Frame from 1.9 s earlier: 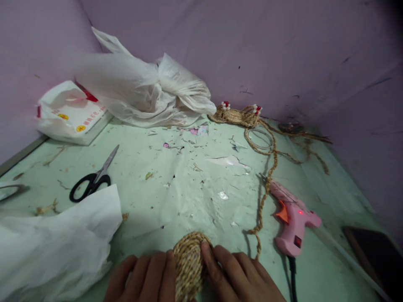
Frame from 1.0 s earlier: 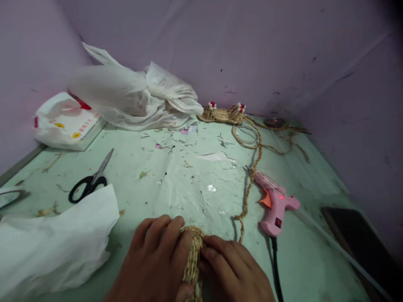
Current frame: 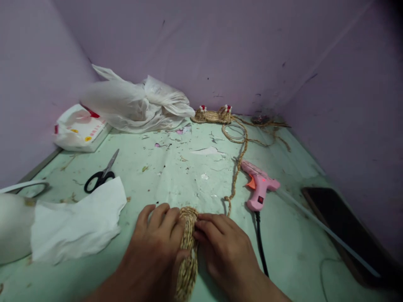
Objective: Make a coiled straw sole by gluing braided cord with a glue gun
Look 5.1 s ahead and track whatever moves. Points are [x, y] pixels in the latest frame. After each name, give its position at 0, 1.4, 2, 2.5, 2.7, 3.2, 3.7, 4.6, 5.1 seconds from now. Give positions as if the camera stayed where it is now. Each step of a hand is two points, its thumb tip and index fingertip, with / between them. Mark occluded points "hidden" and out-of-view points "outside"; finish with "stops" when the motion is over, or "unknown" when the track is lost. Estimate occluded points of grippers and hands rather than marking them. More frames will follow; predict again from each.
coiled straw sole: [188, 252] [185, 246] [180, 239] [188, 247] [194, 253] [194, 253] [178, 240] [162, 212] [156, 206]
pink glue gun: [259, 182] [259, 182] [259, 182] [259, 182] [259, 182] [259, 182] [259, 182] [258, 181] [282, 165]
braided straw cord: [237, 169] [237, 169] [237, 179] [249, 183] [248, 184] [256, 193] [247, 187] [241, 193] [241, 193]
left hand: [180, 241]/[187, 226] [177, 261]/[177, 258] [177, 253]/[167, 232] [202, 228]/[210, 269] [196, 219]/[203, 265] [221, 237]/[212, 277] [187, 224]/[177, 215] [160, 192]/[163, 184] [153, 191]/[158, 181]
right hand: [202, 229]/[192, 226] [199, 258]/[184, 258] [220, 256]/[214, 266] [207, 250]/[193, 235] [198, 246]/[192, 247] [211, 246]/[202, 245] [221, 225]/[223, 219] [251, 194]/[263, 212] [269, 193]/[275, 186]

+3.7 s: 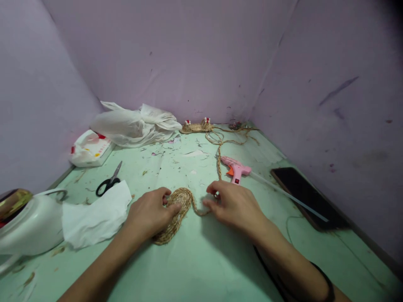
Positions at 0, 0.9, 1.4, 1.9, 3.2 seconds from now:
coiled straw sole: [174, 215] [160, 194] [155, 192] [157, 195] [166, 208]
pink glue gun: [236, 169] [235, 170] [243, 151] [257, 153] [219, 187]
braided straw cord: [219, 168] [213, 158] stops
left hand: [181, 204]/[173, 201] [158, 182]/[160, 176] [153, 183]/[156, 175] [156, 185]/[158, 178] [168, 195]/[169, 185]
right hand: [207, 202]/[208, 198] [229, 179]/[239, 190] [232, 169]/[238, 165] [241, 177]/[242, 162] [220, 203]/[215, 205]

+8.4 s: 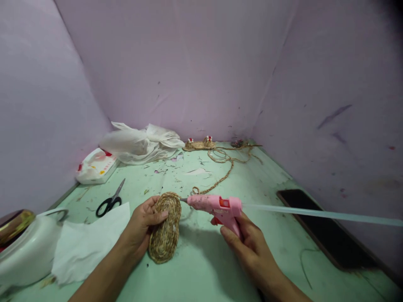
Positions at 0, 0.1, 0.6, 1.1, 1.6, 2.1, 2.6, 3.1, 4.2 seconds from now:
pink glue gun: [220, 208] [221, 209] [222, 210] [219, 211] [219, 211] [218, 213] stops
left hand: [173, 213]/[168, 200] [173, 212]/[169, 198] [174, 217]/[173, 200] [172, 215]/[171, 198] [174, 216]/[174, 199] [168, 214]/[168, 198] [165, 210]/[164, 195] stops
right hand: [221, 224]/[213, 213] [221, 225]/[214, 214] [223, 228]/[214, 222] [221, 229]/[216, 229] [221, 229]/[217, 232] [221, 232]/[217, 234] [220, 233]/[214, 229] [217, 233]/[218, 240] [221, 231]/[217, 241]

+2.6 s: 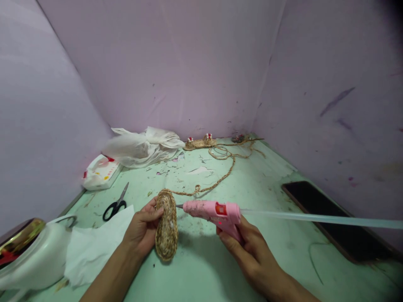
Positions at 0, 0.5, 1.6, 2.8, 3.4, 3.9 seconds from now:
coiled straw sole: [166, 226] [165, 225] [164, 225] [163, 226] [149, 249] [139, 245]
pink glue gun: [218, 213] [217, 212] [218, 214] [221, 206] [231, 205] [222, 195]
left hand: [167, 211]/[165, 196] [165, 211]/[164, 195] [166, 211]/[165, 196] [164, 211]/[164, 198] [147, 229]/[142, 221] [136, 231]/[135, 217]
right hand: [221, 231]/[216, 227] [219, 231]/[221, 238] [222, 229]/[220, 239] [224, 220]/[214, 220] [229, 217]/[236, 223] [217, 190]/[224, 196]

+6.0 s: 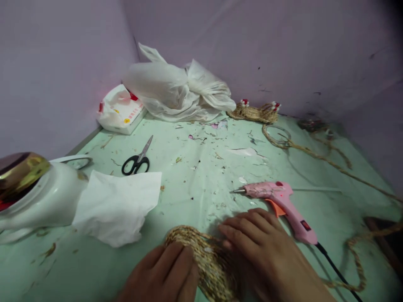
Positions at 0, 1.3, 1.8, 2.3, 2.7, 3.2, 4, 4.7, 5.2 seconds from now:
coiled straw sole: [205, 262] [203, 255] [210, 261] [210, 266] [200, 267] [196, 258] [209, 276] [206, 283] [243, 222]
right hand: [232, 242]/[218, 238] [234, 251]/[221, 246] [239, 256]/[222, 256] [239, 259]/[227, 260] [205, 296]/[210, 260] [211, 275]/[206, 265] outside/[224, 290] outside/[222, 257] [249, 233]/[234, 197]

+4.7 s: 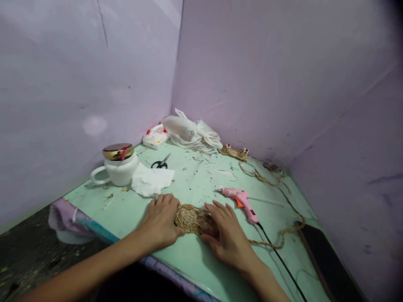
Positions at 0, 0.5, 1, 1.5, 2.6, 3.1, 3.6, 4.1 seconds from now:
coiled straw sole: [194, 220] [214, 184] [209, 179] [208, 181] [208, 182] [210, 183] [208, 183] [211, 185]
left hand: [181, 227]/[180, 212] [215, 184]/[210, 180] [210, 185]/[207, 183] [210, 187]/[208, 183] [204, 196]/[213, 185] [209, 189]/[213, 185] [205, 186]/[210, 182] [206, 185]/[210, 184]
right hand: [209, 234]/[204, 207] [215, 184]/[212, 177] [216, 183]/[210, 184] [215, 188]/[209, 190] [214, 201]/[205, 190] [216, 196]/[206, 182] [219, 191]/[216, 176] [219, 185]/[218, 181]

